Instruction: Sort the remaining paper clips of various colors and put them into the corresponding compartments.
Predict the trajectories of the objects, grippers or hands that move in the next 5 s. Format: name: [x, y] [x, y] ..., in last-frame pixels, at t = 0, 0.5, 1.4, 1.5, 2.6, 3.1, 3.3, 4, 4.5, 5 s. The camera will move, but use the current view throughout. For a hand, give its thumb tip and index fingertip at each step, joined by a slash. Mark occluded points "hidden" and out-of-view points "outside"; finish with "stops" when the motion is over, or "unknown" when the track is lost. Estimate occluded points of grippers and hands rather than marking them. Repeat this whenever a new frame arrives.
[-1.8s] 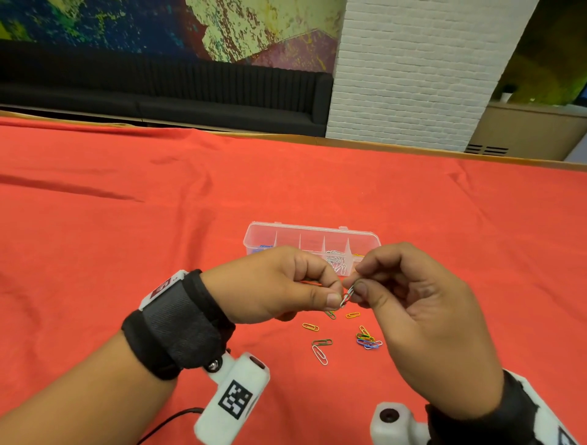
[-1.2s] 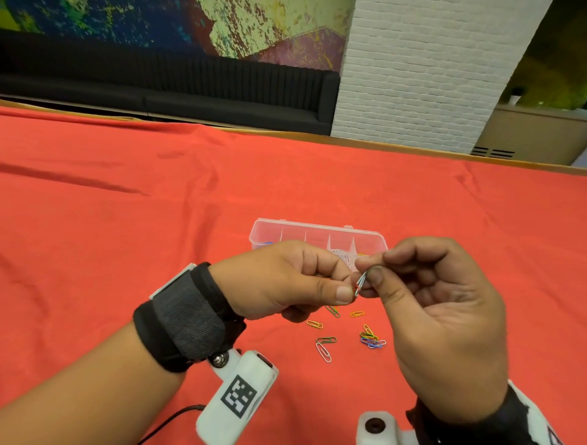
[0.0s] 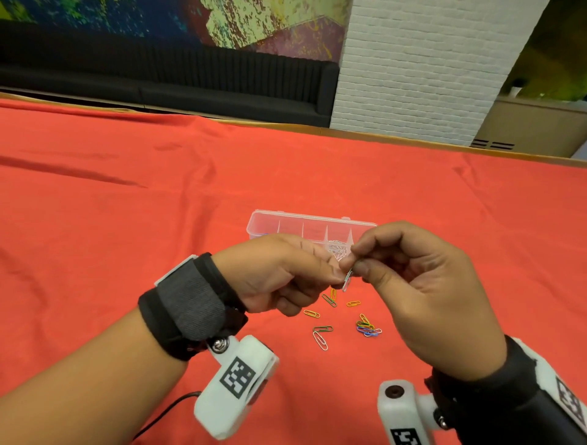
white paper clip: [347, 280] [348, 239] hidden hidden hidden hidden hidden hidden hidden hidden
yellow paper clip: [364, 319] [364, 319] [364, 319] [364, 319] [364, 319] [364, 319] [364, 319] [364, 319] [356, 310] hidden
left hand: [340, 276]/[331, 283] [328, 288]/[325, 291] [294, 242]/[291, 242] [298, 230]/[296, 232] [316, 315]/[317, 309] [310, 313]/[316, 312] [304, 306]/[308, 309] [371, 228]/[372, 224] [354, 327]/[351, 317] [365, 312]/[375, 310]
right hand: [356, 267]/[357, 256] [356, 230]/[362, 220] [367, 232]/[361, 224] [371, 237]/[368, 230] [362, 299]/[350, 299] [345, 290]/[334, 292] [352, 276]/[346, 279] [372, 314]/[370, 308] [364, 312]/[367, 308] [384, 276]/[374, 276]

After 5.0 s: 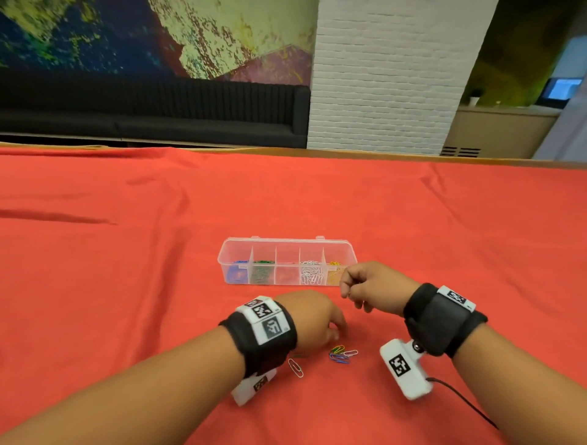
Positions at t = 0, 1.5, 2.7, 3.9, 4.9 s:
yellow paper clip: [337, 350] [301, 297] [312, 298] [316, 281] [319, 279]
green paper clip: [335, 351] [298, 301] [303, 298] [309, 291] [303, 281]
left hand: [338, 334]/[348, 330] [295, 303]/[291, 281] [303, 289]/[296, 275] [305, 297]/[300, 284] [296, 279]/[291, 262]
right hand: [354, 295]/[344, 295] [306, 297]/[308, 294] [319, 293]/[324, 297] [319, 291]/[311, 279] [326, 288]/[328, 284]

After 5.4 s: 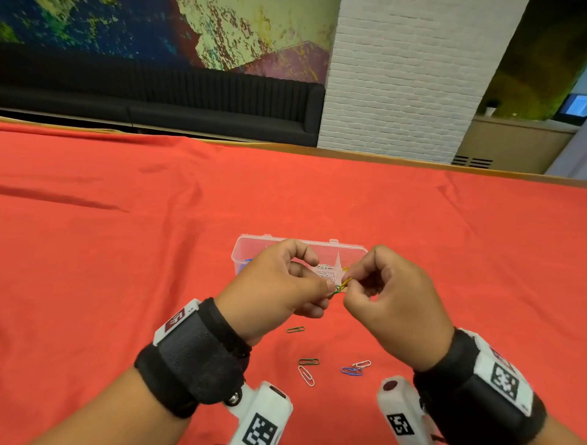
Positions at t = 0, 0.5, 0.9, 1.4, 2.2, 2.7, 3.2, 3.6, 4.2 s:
green paper clip: [294, 329] [294, 329] [294, 329] [294, 329] hidden hidden [301, 310] hidden hidden
green paper clip: [336, 290] [296, 264] [285, 272] [270, 245] hidden hidden hidden hidden hidden
left hand: [331, 284]/[316, 263] [290, 266]/[304, 262] [279, 275]/[286, 271] [268, 246]/[265, 239] [300, 337]/[299, 335] [314, 357]/[314, 350] [296, 315]/[302, 314] [304, 337]/[313, 343] [308, 351]/[305, 349]
right hand: [353, 286]/[355, 283] [372, 252]/[367, 250] [377, 283]/[377, 281] [407, 361]/[390, 334] [373, 377]/[357, 362] [362, 372]/[355, 355] [360, 361]/[364, 360] [370, 362]/[368, 361] [370, 362]/[365, 360]

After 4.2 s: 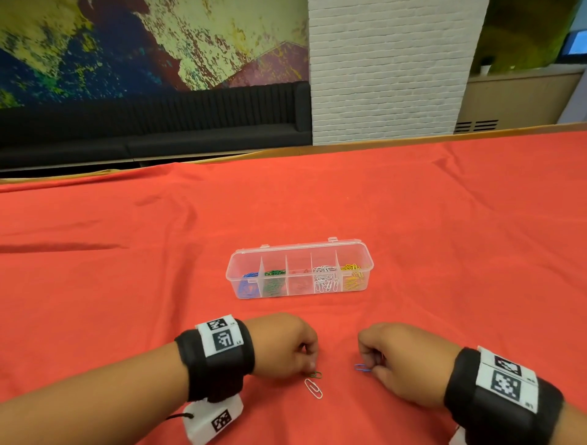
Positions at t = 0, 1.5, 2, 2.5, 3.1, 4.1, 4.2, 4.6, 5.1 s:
blue paper clips: [362, 368] [317, 332] [317, 334] [322, 325] [328, 312] [324, 359] [314, 339] [260, 292] [249, 259]
red paper clip: hidden [320, 324] [324, 328] [334, 320] [342, 315] [324, 351] [331, 317] [305, 249] hidden
left hand: [314, 361]/[311, 359] [308, 325]/[316, 333] [312, 332]/[314, 336] [316, 332]/[316, 331] [316, 315]/[323, 317] [315, 356]/[321, 360] [306, 341]/[314, 341] [255, 303]/[257, 296] [242, 254]/[240, 259]
right hand: [378, 363]/[372, 363] [339, 333]/[335, 324] [331, 338]/[330, 318] [346, 325]/[347, 308] [352, 319]/[344, 312] [340, 344]/[318, 354] [344, 311]/[327, 315] [311, 242]/[309, 245] [336, 307]/[329, 309]

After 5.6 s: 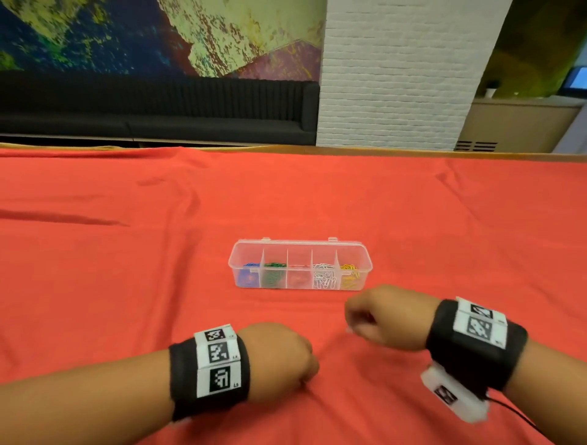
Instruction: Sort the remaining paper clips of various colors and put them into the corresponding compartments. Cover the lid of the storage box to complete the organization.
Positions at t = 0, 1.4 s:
clear storage box lid: [300, 252] [314, 302]
left hand: [296, 378]/[299, 376] [256, 288]/[264, 298]
right hand: [358, 330]/[358, 332] [372, 308]/[369, 296]

